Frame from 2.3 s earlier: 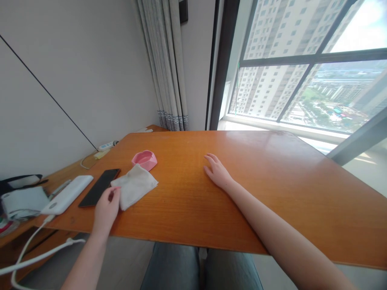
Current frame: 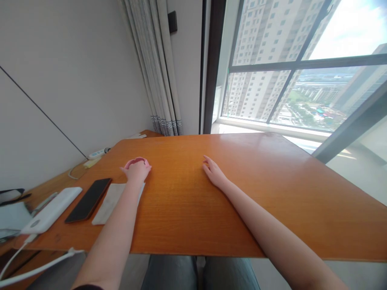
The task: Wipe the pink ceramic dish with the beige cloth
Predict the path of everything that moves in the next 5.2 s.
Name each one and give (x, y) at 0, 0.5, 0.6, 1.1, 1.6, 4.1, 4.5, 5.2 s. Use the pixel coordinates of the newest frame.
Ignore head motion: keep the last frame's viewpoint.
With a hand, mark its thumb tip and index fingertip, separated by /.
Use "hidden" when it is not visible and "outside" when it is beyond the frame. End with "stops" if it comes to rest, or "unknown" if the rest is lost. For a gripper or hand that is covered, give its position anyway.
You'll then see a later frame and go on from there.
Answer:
pink ceramic dish: (137, 165) (200, 159) (205, 163) (203, 166) (199, 167) (193, 158) stops
beige cloth: (115, 202) (115, 202) (115, 202) (115, 202) (124, 201) (196, 167) (201, 165) (200, 168)
left hand: (150, 167)/(144, 166) (205, 171)/(203, 171) (211, 174)/(210, 173) (200, 177)/(201, 168) (117, 196)/(115, 192) (186, 156)/(190, 155) (192, 160)/(189, 155) (195, 162)/(187, 151)
right hand: (203, 166)/(202, 157) (217, 156)/(212, 152) (213, 158)/(210, 154) (206, 162)/(204, 161) (198, 174)/(203, 166) (195, 175)/(196, 173) (200, 171)/(199, 172) (201, 172)/(196, 169)

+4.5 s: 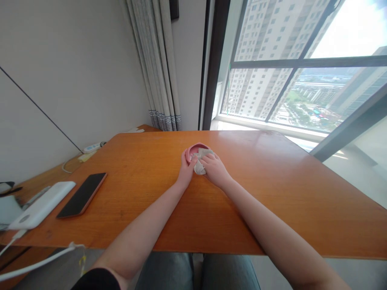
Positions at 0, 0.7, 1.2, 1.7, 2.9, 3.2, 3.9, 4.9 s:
left hand: (192, 156)/(189, 150) (195, 157)/(186, 146) (194, 157)/(187, 147) (189, 154)/(187, 150) (192, 150)/(189, 147) (196, 152)/(186, 145) (199, 153)/(200, 151) (196, 153)/(189, 147)
right hand: (200, 168)/(199, 168) (200, 168)/(195, 165) (199, 168)/(196, 166) (199, 166)/(195, 167) (198, 161)/(196, 161) stops

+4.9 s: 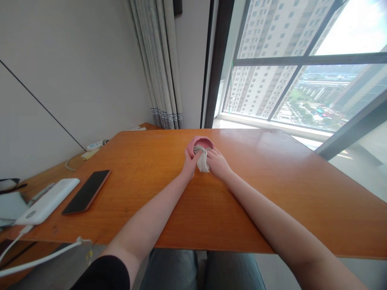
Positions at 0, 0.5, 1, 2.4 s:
pink ceramic dish: (200, 145) hidden hidden (202, 162)
beige cloth: (202, 159) (200, 158) hidden (208, 152)
right hand: (204, 160)/(201, 160) (206, 158)/(200, 148) unknown

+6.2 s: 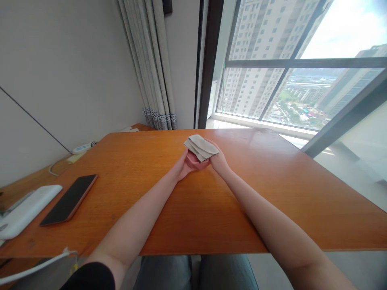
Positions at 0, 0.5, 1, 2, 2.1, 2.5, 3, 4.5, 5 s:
pink ceramic dish: (197, 161) (198, 157) (194, 153) (200, 160) (194, 156) (199, 162) (180, 149) (241, 149) (244, 150)
beige cloth: (201, 147) (213, 143) (210, 146) (210, 145) (210, 148) (208, 145) (201, 156) (198, 174) (199, 174)
left hand: (192, 150)/(197, 146) (188, 148)/(193, 144) (191, 150)/(191, 147) (191, 152)/(191, 152) (184, 150)/(187, 149) (192, 154)/(190, 152) (174, 147)/(178, 144) (192, 164)/(195, 157) (193, 160)/(195, 160)
right hand: (205, 147)/(202, 139) (209, 145)/(205, 141) (207, 150)/(207, 142) (207, 147)/(207, 145) (205, 148)/(203, 147) (207, 147)/(207, 145) (200, 154)/(200, 152) (254, 149)/(251, 149) (217, 152)/(213, 146)

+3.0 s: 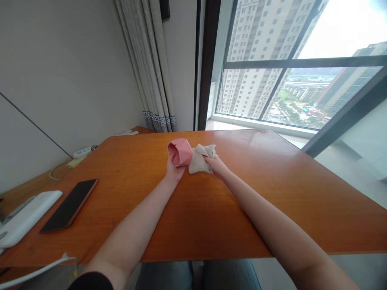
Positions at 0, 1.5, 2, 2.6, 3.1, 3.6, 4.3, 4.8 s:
pink ceramic dish: (180, 152) (242, 151) stops
beige cloth: (201, 159) (199, 177) (200, 177) (196, 156) (194, 163) stops
left hand: (174, 150)/(178, 147) (193, 167)/(196, 160) (194, 162)/(195, 163) (170, 160)/(176, 161) (177, 175)/(179, 171) (172, 165)/(173, 165) (167, 170)/(171, 172) (161, 167)/(166, 170)
right hand: (200, 157)/(200, 154) (255, 150)/(252, 150) (217, 154)/(213, 149) (208, 167)/(208, 168) (211, 170)/(208, 171) (215, 169)/(212, 167) (216, 173)/(213, 172) (211, 172)/(217, 178)

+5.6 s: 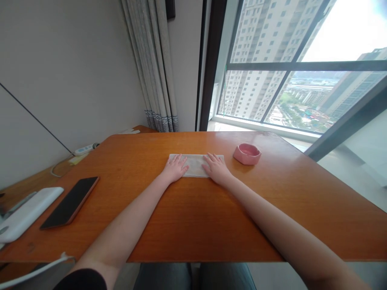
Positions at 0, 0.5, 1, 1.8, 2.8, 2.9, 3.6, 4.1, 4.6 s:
beige cloth: (196, 165) (192, 166) (191, 166) (187, 165) (199, 170) (223, 172) (272, 184) (269, 186) (269, 186)
left hand: (188, 167)/(186, 158) (167, 162)/(165, 165) (168, 167)/(167, 155) (199, 173)/(205, 170) (196, 167)/(193, 160) (200, 171)/(198, 162) (194, 173)/(194, 166) (196, 170)/(199, 170) (198, 171)/(200, 171)
right hand: (204, 166)/(205, 158) (207, 166)/(213, 158) (209, 166)/(211, 159) (201, 175)/(199, 166) (205, 164)/(203, 155) (201, 168)/(199, 159) (238, 179)/(240, 167) (197, 168)/(195, 158) (199, 169)/(196, 168)

